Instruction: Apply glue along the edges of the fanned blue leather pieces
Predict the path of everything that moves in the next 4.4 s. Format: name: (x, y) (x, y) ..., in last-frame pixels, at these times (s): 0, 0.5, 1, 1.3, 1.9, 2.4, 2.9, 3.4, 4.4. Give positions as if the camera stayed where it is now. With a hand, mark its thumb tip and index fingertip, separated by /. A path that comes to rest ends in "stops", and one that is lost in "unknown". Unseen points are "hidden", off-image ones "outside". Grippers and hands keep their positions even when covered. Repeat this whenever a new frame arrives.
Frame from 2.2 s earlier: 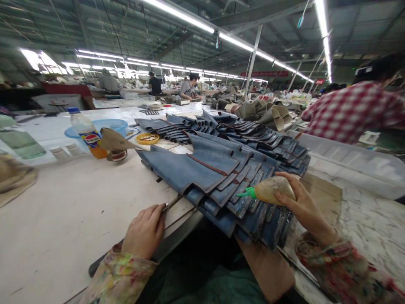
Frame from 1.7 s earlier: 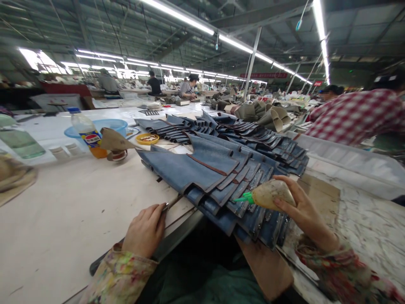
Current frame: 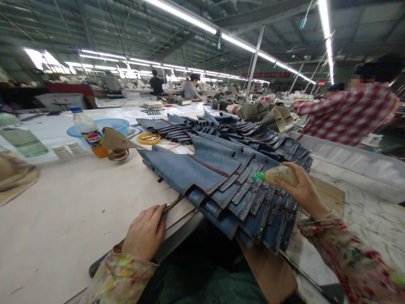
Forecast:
glue squeeze bottle with green nozzle: (278, 176) (281, 165) (280, 167) (275, 165) (273, 172) (269, 180) (265, 189) (264, 194) (259, 197)
right hand: (276, 179)/(282, 164) (278, 168)/(285, 153) (278, 165)/(284, 155) (273, 164)/(279, 155) (272, 171)/(278, 161) (271, 179)/(273, 168) (270, 187)/(271, 174) (267, 197)/(268, 180) (262, 202)/(265, 180)

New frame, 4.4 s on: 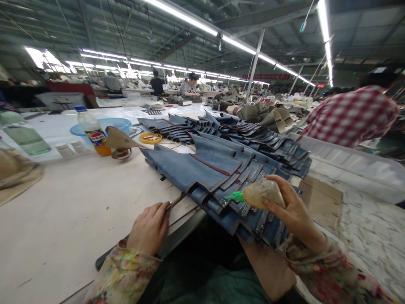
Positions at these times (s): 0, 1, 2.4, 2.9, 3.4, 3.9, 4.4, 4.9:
glue squeeze bottle with green nozzle: (259, 194) (268, 177) (270, 154) (267, 161) (265, 165) (262, 170) (257, 178) (254, 181)
right hand: (263, 199)/(266, 178) (266, 180)/(271, 165) (266, 154)/(274, 144) (265, 161)/(271, 151) unknown

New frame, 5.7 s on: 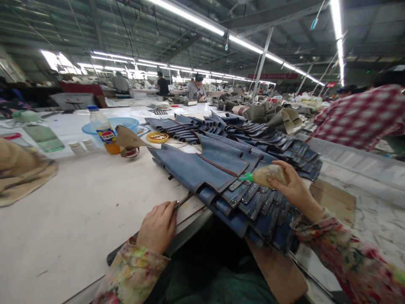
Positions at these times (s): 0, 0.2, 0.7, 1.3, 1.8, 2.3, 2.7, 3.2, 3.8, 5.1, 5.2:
glue squeeze bottle with green nozzle: (266, 176) (268, 172) (270, 166) (275, 156) (273, 158) (267, 167) (263, 170) (261, 171) (257, 180) (255, 176) (259, 173)
right hand: (267, 177)/(272, 163) (268, 175)/(273, 161) (268, 168)/(274, 155) (271, 159)/(277, 146) (270, 156)/(277, 148) (268, 164)/(271, 157) (265, 167)/(268, 158) (263, 170)/(266, 160) (261, 180)/(263, 167) (256, 180)/(260, 163) (258, 176)/(263, 161)

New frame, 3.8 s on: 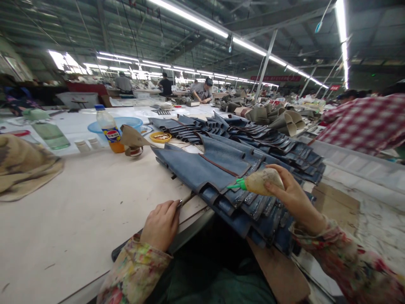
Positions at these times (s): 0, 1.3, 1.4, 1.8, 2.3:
glue squeeze bottle with green nozzle: (261, 182) (258, 177) (262, 174) (264, 171) (266, 168)
right hand: (265, 181)/(267, 168) (260, 181)/(264, 165) (262, 178)/(267, 162) (262, 175)/(268, 160) (264, 171)/(269, 157)

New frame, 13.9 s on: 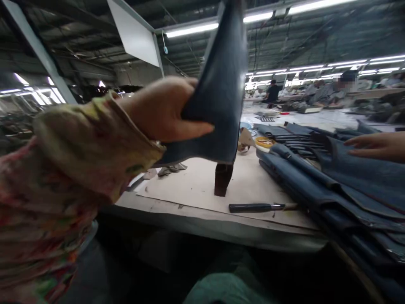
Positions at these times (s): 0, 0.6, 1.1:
blue leather piece with brown strip: (215, 114) (246, 226) (265, 183)
left hand: (208, 130)/(202, 124) (204, 199)/(207, 203) unknown
right hand: (342, 153)/(342, 151) (266, 201)/(270, 195) (307, 136)/(299, 133)

